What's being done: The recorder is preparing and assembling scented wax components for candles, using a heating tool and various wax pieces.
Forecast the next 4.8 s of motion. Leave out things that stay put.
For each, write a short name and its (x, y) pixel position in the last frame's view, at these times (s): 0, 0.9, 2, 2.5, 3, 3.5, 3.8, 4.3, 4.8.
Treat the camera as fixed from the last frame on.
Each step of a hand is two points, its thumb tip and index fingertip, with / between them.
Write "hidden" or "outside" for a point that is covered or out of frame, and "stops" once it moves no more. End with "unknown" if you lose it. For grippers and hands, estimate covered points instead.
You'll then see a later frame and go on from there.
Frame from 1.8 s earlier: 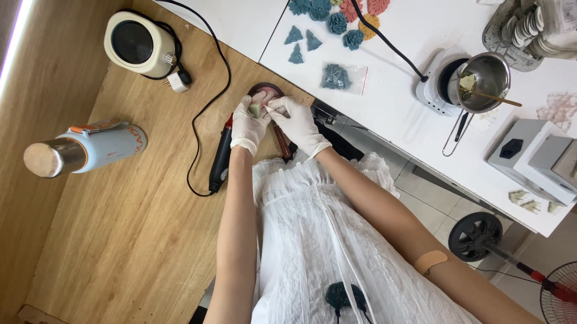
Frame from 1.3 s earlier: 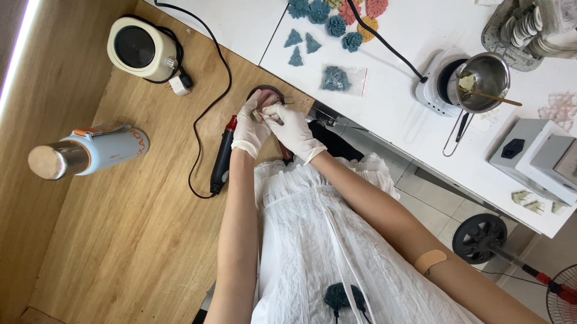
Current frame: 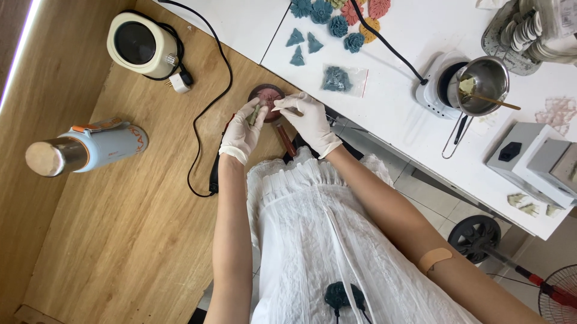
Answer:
pink and pale green tree-shaped wax piece: (254, 115) (260, 113) (269, 108) (270, 103) (269, 108) (270, 109) (270, 108) (269, 105) (269, 103)
small white scraping stick: (277, 109) (270, 103) (269, 102) (273, 96) (271, 102) (273, 103) (272, 103) (273, 100) hidden
left hand: (250, 106)/(254, 100) (253, 96)/(270, 98) (259, 87)/(282, 82) (255, 83)/(277, 80) (258, 90)/(278, 88) (264, 87)/(284, 89) (266, 86)/(283, 91) (258, 78)/(283, 84) (262, 74)/(284, 88)
right hand: (282, 112)/(278, 103) (275, 108)/(275, 101) (271, 107)/(276, 104) (277, 101)/(281, 98) (277, 109)/(281, 106) stops

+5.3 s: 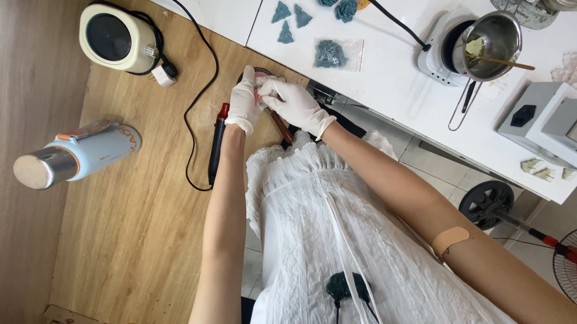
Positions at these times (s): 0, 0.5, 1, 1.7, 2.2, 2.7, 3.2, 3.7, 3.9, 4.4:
small white scraping stick: hidden hidden hidden hidden (264, 95) (263, 93) (261, 95) (257, 94) (246, 103) (245, 94)
left hand: (247, 67)/(265, 77) (238, 54)/(272, 64) (247, 55)/(273, 72) (236, 54)/(267, 66) (239, 63)/(260, 68) (249, 77)/(250, 71) (263, 98)/(256, 95) (244, 85)/(253, 83) (230, 77)/(252, 79) (225, 78)/(260, 83)
right hand: (265, 99)/(262, 98) (266, 90)/(263, 85) (267, 92)/(264, 91) (264, 95)/(260, 89) (269, 98)/(267, 92) (266, 95)/(262, 87) (266, 98)/(264, 92) (262, 97)/(262, 90) (248, 105)/(249, 97) (251, 96)/(252, 90)

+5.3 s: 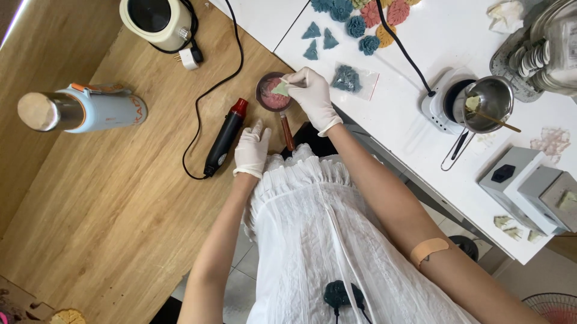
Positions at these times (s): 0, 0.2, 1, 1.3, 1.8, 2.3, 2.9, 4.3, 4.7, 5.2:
pink and pale green tree-shaped wax piece: (280, 89) (281, 92) (281, 94) (282, 93) (282, 88) (287, 88) (289, 94) hidden (243, 125) (243, 125)
small white scraping stick: hidden hidden (275, 125) (263, 125) (269, 93) (259, 130) (257, 136) (243, 141) (262, 134) (287, 125)
left hand: (267, 128)/(259, 118) (277, 131)/(259, 117) (277, 126)/(275, 123) (266, 123)/(262, 125) (276, 93)/(261, 96) (260, 125)/(254, 129) (262, 134)/(255, 137) (214, 133)/(231, 130) (160, 136)/(176, 120) (148, 123)/(160, 109)
right hand: (286, 86)/(290, 82) (290, 88)/(292, 84) (290, 89)/(293, 86) (291, 88)/(294, 86) (289, 80)/(293, 79) (294, 82)/(297, 80) (299, 88)/(301, 85) (251, 138)/(247, 136) (206, 166)/(208, 157) (192, 197)/(189, 193)

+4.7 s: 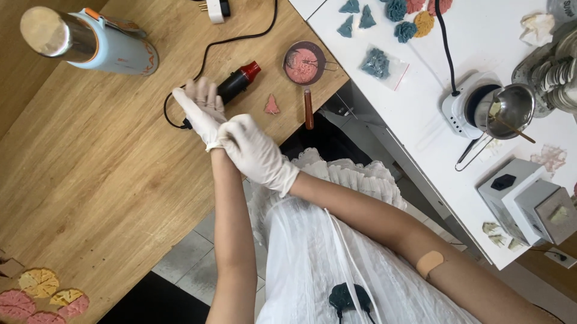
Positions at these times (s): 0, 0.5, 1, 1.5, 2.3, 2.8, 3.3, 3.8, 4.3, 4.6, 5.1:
small wooden-handled pan of pink wax: (304, 63) (304, 63) (304, 63) (311, 61) (317, 70) stops
small white scraping stick: (279, 113) (307, 108) (337, 102) hidden hidden hidden (309, 82) (318, 84) stops
left hand: (174, 93)/(190, 80) (168, 76)/(178, 64) (289, 119)/(286, 116) (289, 121)/(271, 94) (288, 145)/(268, 118) (286, 151)/(268, 124) (306, 113)/(296, 79) (304, 87)/(307, 89) (304, 86)/(310, 92) (299, 77)/(308, 87) (300, 71)/(311, 87)
right hand: (226, 135)/(230, 126) (207, 166)/(206, 162) (339, 107)/(339, 105) (327, 89)/(330, 89) (298, 121)/(302, 120) (279, 134)/(282, 133) (312, 92)/(312, 90) (321, 93)/(323, 90) (323, 94)/(325, 91) stops

